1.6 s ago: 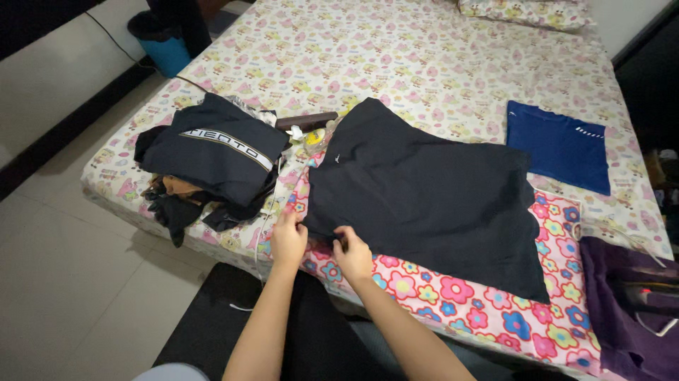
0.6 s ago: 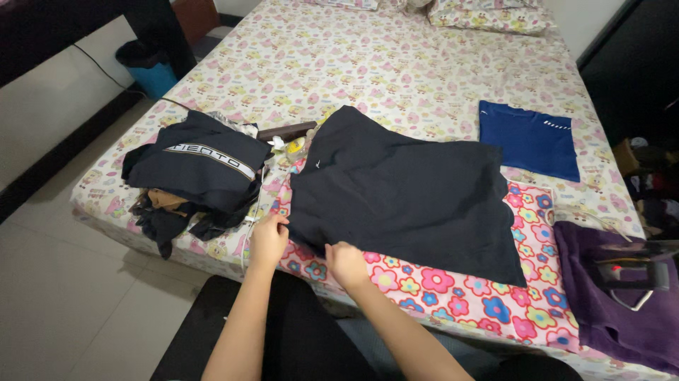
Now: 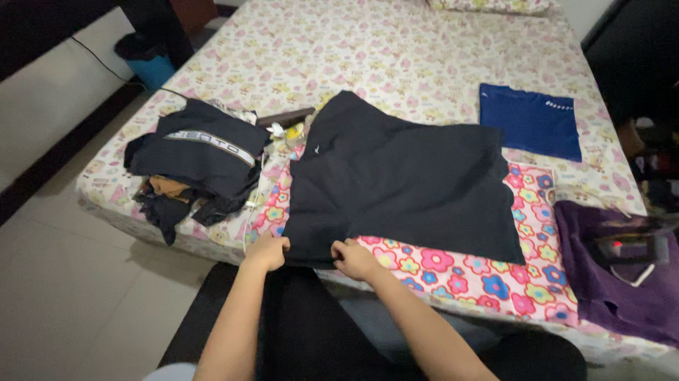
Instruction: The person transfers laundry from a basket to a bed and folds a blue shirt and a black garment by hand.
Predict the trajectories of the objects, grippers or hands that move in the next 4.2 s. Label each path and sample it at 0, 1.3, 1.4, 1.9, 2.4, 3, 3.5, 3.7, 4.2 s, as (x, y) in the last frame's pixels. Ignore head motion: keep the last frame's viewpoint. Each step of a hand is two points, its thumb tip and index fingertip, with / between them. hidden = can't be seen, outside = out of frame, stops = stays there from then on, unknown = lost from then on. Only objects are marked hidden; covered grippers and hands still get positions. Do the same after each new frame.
left hand: (279, 257)/(285, 251) (278, 203)/(273, 210) (278, 203)/(274, 210) (275, 213)/(272, 213) (277, 228)/(265, 217) (263, 225)/(258, 221) (272, 225)/(259, 217) (282, 208)/(273, 200) (284, 223)/(274, 220)
right hand: (335, 266)/(334, 257) (508, 251)/(520, 249) (506, 248)/(523, 242) (523, 274)/(518, 259) (521, 278)/(535, 268) (503, 276)/(531, 270) (506, 282)/(531, 272) (509, 277)/(537, 265) (516, 267)/(518, 259)

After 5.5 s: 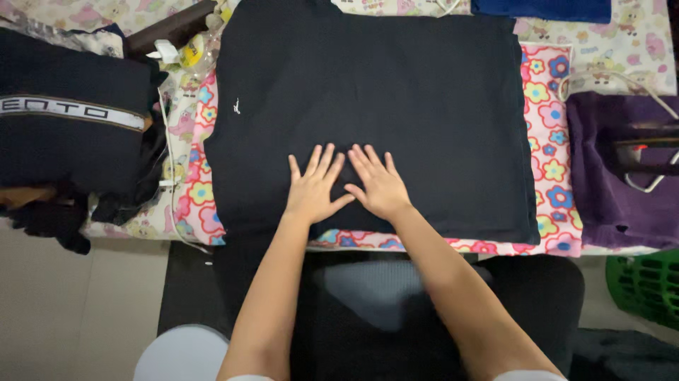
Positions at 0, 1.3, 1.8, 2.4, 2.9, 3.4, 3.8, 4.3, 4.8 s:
clear spray bottle with yellow nozzle: (199, 51) (199, 51) (199, 51) (199, 51) (199, 51) (199, 51) (199, 51) (199, 51) (221, 32)
left hand: (350, 196)/(339, 156) (289, 115)/(265, 84) (361, 109)/(352, 76) (335, 82)/(317, 57) (374, 125)/(361, 101) (399, 179)/(392, 145) (245, 176)/(215, 159) (229, 139)/(205, 123) (214, 62)/(196, 29)
right hand: (349, 186)/(352, 153) (420, 128)/(428, 102) (342, 114)/(350, 79) (445, 75)/(471, 49) (478, 141)/(503, 118) (431, 188)/(448, 157) (461, 180)/(493, 154) (283, 176)/(283, 135) (250, 129)/(254, 90)

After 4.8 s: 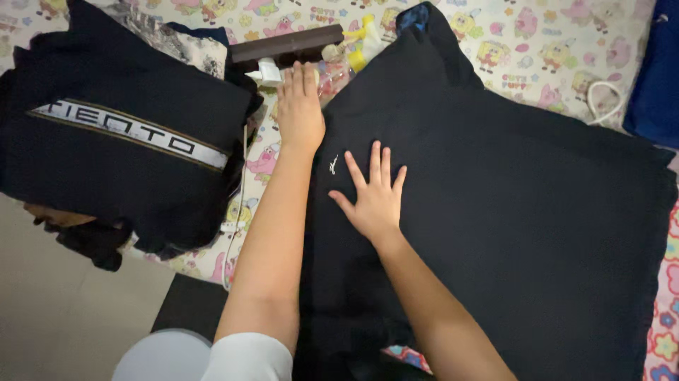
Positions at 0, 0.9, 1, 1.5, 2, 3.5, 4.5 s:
clear spray bottle with yellow nozzle: (331, 74) (554, 297) (608, 343) outside (541, 361) (401, 237) (257, 133)
left hand: (311, 102)/(306, 65) (536, 342)/(519, 282) outside/(570, 327) (441, 300)/(431, 267) (337, 275)/(308, 243) (323, 254)/(288, 226) (324, 259)/(293, 227)
right hand: (331, 193)/(349, 152) (553, 268)/(562, 233) (626, 300)/(625, 267) (634, 364)/(626, 340) (524, 311)/(523, 292) (380, 249)/(409, 186) (379, 175)/(406, 147)

